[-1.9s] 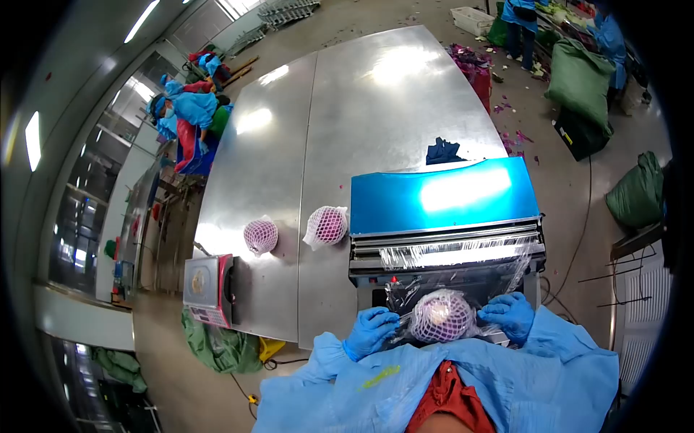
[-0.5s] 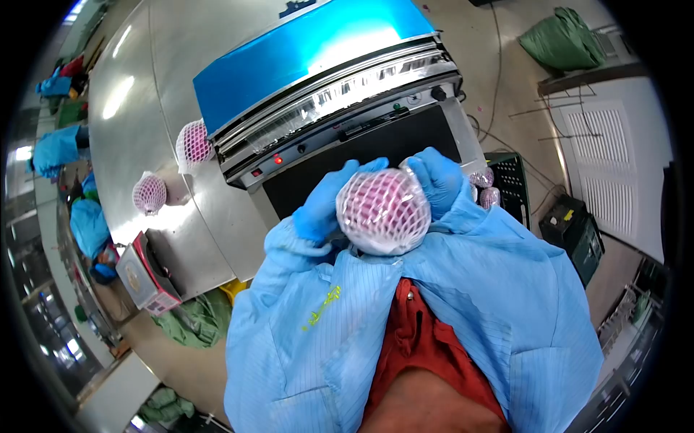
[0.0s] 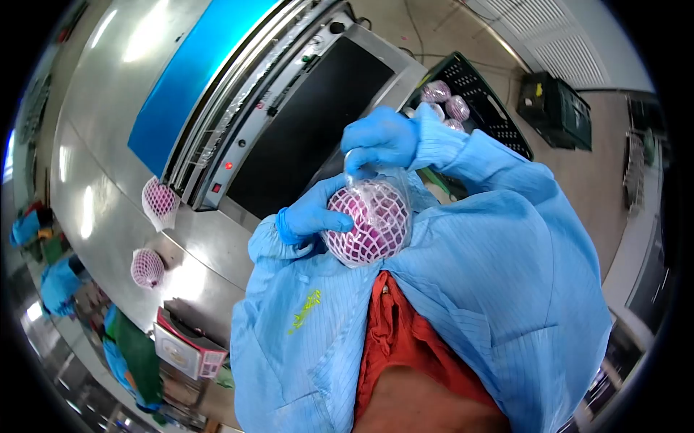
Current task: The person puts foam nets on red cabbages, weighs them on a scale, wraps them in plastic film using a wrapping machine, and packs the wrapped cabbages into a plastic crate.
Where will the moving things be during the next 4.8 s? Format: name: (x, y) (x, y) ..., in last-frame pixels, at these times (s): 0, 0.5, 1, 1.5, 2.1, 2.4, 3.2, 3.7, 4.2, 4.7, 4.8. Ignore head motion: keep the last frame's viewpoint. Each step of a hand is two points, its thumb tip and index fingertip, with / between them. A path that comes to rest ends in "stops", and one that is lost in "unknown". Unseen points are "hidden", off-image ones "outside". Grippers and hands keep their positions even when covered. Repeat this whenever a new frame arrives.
red cabbage in white foam net: (367, 222) (429, 213) (479, 164) (458, 174) hidden hidden hidden hidden hidden hidden hidden
red cabbage in white foam net: (147, 268) (147, 268) (147, 268) (147, 268) (147, 268) (147, 268) (122, 224) (189, 62) stops
left hand: (348, 223)/(370, 182) (442, 192)/(426, 148) (471, 147)/(467, 151) (451, 158)/(449, 157) (325, 218)/(338, 213) (156, 301)/(155, 297) (124, 246)/(116, 241) (159, 73)/(167, 76) (185, 142)/(180, 142) (194, 146)/(204, 150) (191, 146)/(201, 149)
right hand: (352, 169)/(353, 159) (399, 180)/(392, 178) (484, 159)/(481, 151) (458, 168)/(457, 170) (359, 168)/(350, 172) (164, 283)/(161, 259) (127, 239)/(107, 190) (173, 44)/(181, 30) (264, 1)/(274, 1) (277, 25)/(284, 34) (279, 21)/(286, 29)

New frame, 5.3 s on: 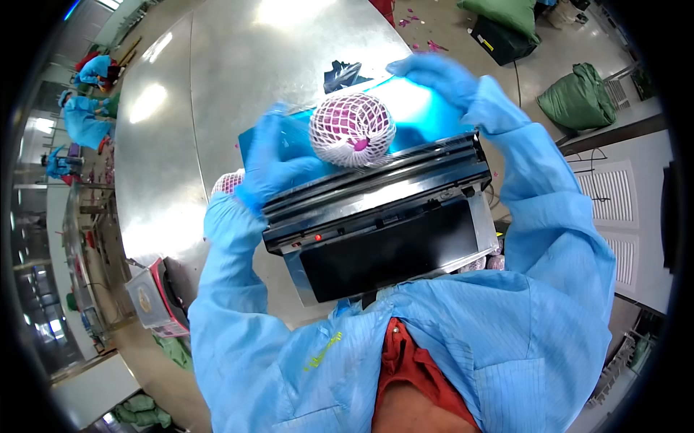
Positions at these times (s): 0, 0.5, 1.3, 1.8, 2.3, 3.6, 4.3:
red cabbage in white foam net: (351, 130) (376, 220) (399, 261) (392, 275) (411, 274) (451, 344) (489, 305)
clear plastic wrapping film: (349, 117) (377, 186) (389, 227) (392, 273) (378, 189) stops
left hand: (312, 160)/(283, 107) (341, 222)/(351, 217) (342, 297)/(350, 283) (314, 270)/(328, 278) (384, 250)/(381, 247) (480, 322)/(483, 315) (480, 304)/(478, 305)
right hand: (412, 94)/(395, 73) (394, 214)/(388, 201) (453, 255)/(440, 248) (460, 244)/(459, 253) (425, 239)/(430, 235) (460, 322)/(461, 311) (502, 310)/(495, 301)

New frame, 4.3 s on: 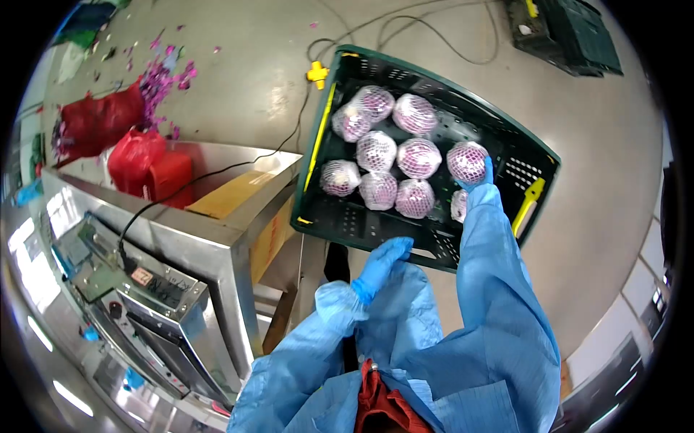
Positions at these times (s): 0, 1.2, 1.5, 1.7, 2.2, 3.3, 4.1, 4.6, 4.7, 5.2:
red cabbage in white foam net: hidden (165, 356) (164, 387) (142, 402) (104, 350) (109, 345) (105, 343) (182, 388) (187, 382) (182, 373)
clear plastic wrapping film: (139, 342) (139, 342) (139, 342) (139, 342) (139, 342) (138, 353) (96, 351) (139, 378) (144, 374) (148, 381)
left hand: (402, 246)/(409, 239) (160, 368)/(160, 359) (168, 402)/(162, 391) (148, 425)/(140, 409) (102, 384)/(104, 363) (154, 383)/(157, 383) (118, 376)/(101, 361) (161, 401)/(176, 395) (172, 399)/(186, 391) (198, 409)/(187, 406)
right hand: (487, 157)/(468, 152) (164, 371)/(158, 347) (172, 405)/(151, 383) (151, 416)/(125, 395) (90, 373)/(87, 343) (96, 326)/(104, 338) (108, 360)/(82, 345) (153, 406)/(171, 388) (157, 404)/(174, 382) (164, 377)/(158, 379)

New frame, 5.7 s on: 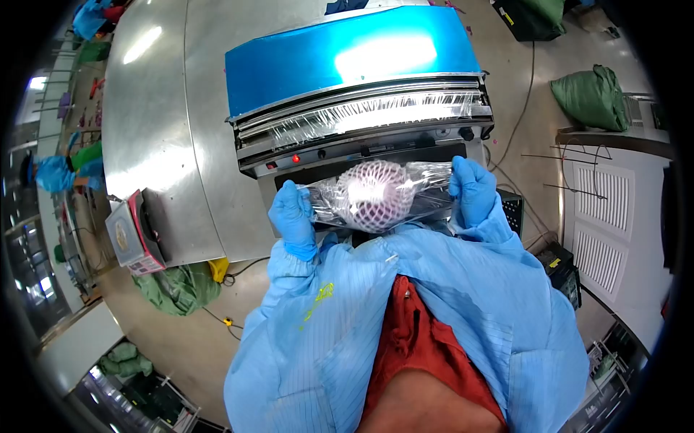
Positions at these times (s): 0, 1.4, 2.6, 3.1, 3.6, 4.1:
red cabbage in white foam net: (375, 196) (417, 276) (448, 309) (491, 264) (488, 256) (486, 257)
clear plastic wrapping film: (377, 194) (384, 106) stops
left hand: (289, 183)/(303, 191) (412, 280)/(431, 238) (455, 288)/(455, 296) (477, 269)/(482, 256) (461, 264)/(474, 259) (461, 271)/(475, 262)
right hand: (452, 163)/(450, 184) (444, 252)/(454, 239) (455, 316)/(460, 302) (498, 263)/(493, 261) (491, 263)/(488, 264) (466, 271)/(481, 272)

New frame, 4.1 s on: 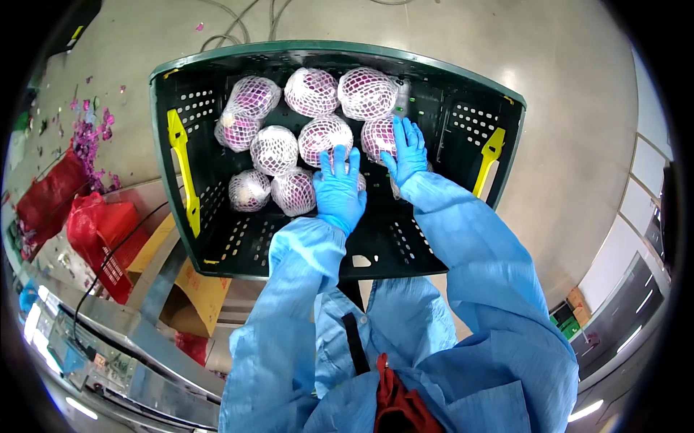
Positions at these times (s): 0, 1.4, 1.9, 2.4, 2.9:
left hand: (362, 192)/(354, 151) (346, 313)/(334, 287) (310, 319)/(299, 301) (323, 347)/(307, 327) (471, 347)/(465, 333)
right hand: (383, 153)/(397, 118) (277, 203)/(258, 167) (261, 232)/(253, 211) (420, 221)/(420, 223) (523, 273)/(525, 270)

